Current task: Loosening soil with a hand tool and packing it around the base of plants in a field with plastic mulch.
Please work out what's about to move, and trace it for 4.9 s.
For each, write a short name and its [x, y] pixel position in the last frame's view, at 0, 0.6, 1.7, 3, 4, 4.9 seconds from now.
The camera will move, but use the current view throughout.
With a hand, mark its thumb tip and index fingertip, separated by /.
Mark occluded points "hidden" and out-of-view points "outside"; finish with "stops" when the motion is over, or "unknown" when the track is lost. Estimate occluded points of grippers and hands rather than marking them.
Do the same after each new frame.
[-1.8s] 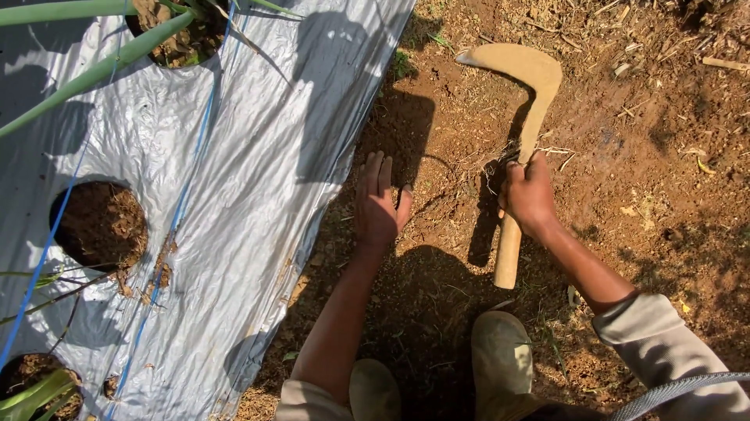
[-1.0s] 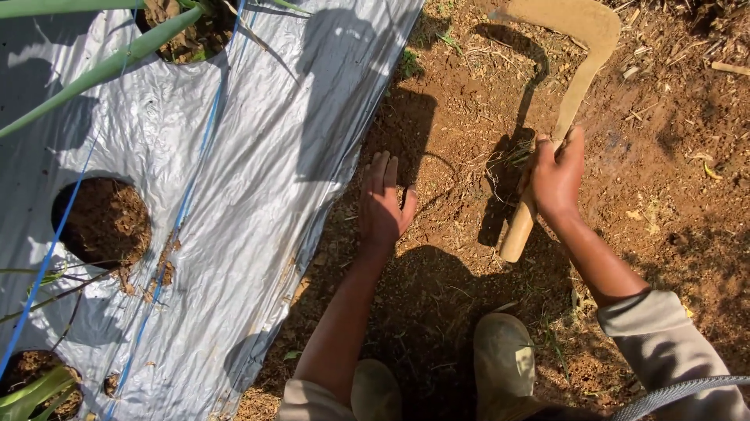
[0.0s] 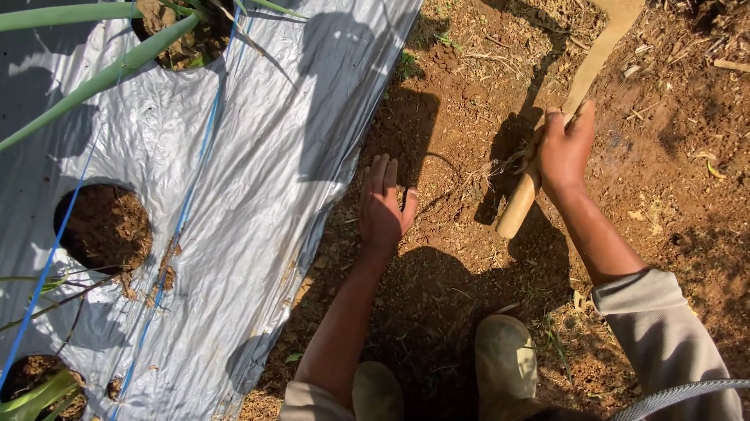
curved sickle with wooden handle: [578, 91] [565, 90] [582, 107] [553, 107] [534, 133] [558, 134]
right hand: [554, 120]/[555, 110] [540, 113]/[543, 105] [561, 133]/[562, 128] [529, 136]/[528, 131] [517, 158]/[517, 154] [475, 143]/[468, 129]

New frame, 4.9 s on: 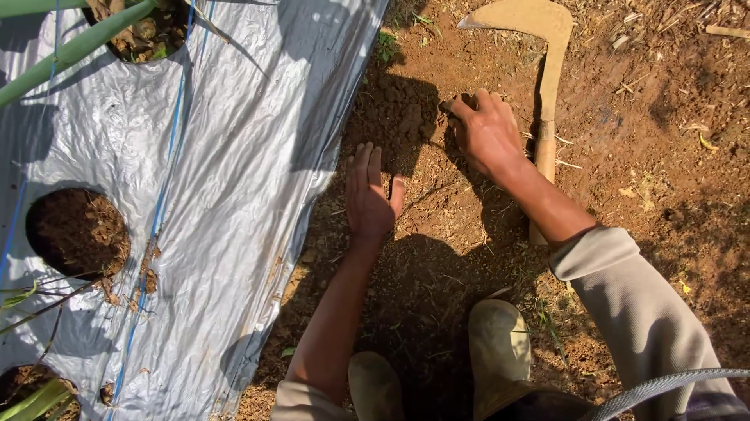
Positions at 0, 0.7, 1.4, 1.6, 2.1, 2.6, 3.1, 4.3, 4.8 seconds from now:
curved sickle with wooden handle: [547, 111] [547, 111] [611, 85] [558, 130] [542, 154] [559, 114] [560, 97] [549, 78] [550, 82]
right hand: [463, 125]/[456, 110] [660, 32]/[729, 24] [586, 102]/[590, 100] [550, 147]/[554, 141] [537, 169]/[541, 166] [549, 133]/[555, 127] [549, 111]/[552, 105] [533, 102]/[537, 95] [535, 103]/[536, 98]

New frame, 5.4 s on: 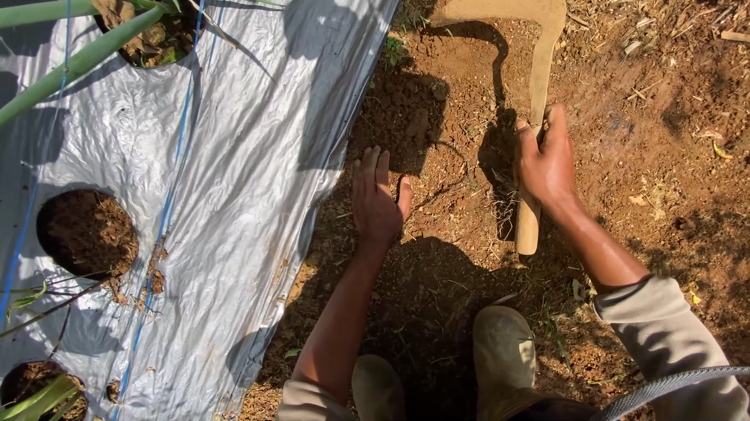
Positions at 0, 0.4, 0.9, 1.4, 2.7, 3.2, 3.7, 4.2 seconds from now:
curved sickle with wooden handle: [537, 108] [493, 153] [525, 126] [532, 91] [513, 151] [560, 113] [559, 120] [559, 120]
right hand: [525, 130]/[528, 124] [484, 182]/[490, 176] [517, 142]/[520, 136] [525, 112]/[527, 104] [508, 177]/[513, 173] [519, 123]/[536, 98] [438, 119]/[448, 113] [450, 134]/[456, 131]

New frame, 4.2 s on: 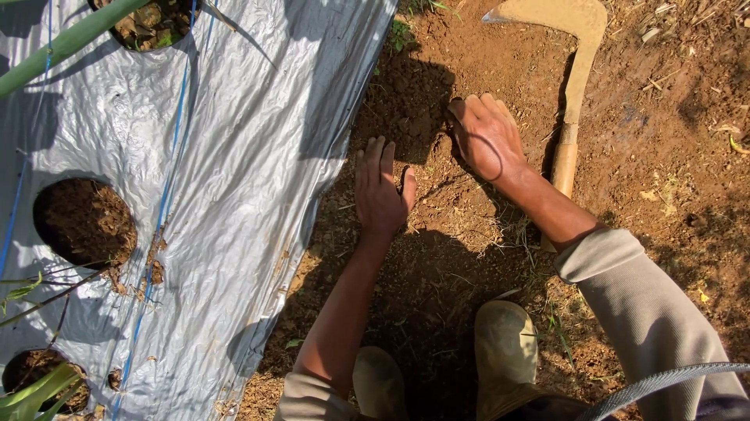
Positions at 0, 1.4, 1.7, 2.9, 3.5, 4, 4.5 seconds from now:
right hand: [457, 124]/[463, 121] [477, 122]/[478, 121] [564, 67]/[578, 26] [448, 166]/[447, 154] [458, 110]/[464, 107] [446, 108]/[432, 95] [428, 120]/[429, 128]

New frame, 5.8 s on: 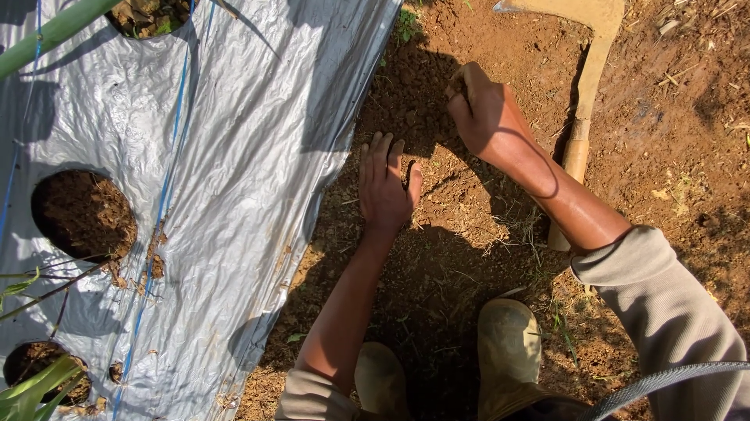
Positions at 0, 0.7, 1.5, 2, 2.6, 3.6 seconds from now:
left hand: [418, 168]/[400, 143] [417, 169]/[400, 143] [415, 165]/[400, 144] [416, 165]/[401, 143] [417, 164]/[403, 143] [461, 86]/[455, 58]
right hand: [465, 93]/[455, 102] [458, 77]/[438, 64] [418, 130]/[402, 117] [419, 134]/[412, 124] [425, 115]/[429, 114] [474, 90]/[470, 60]

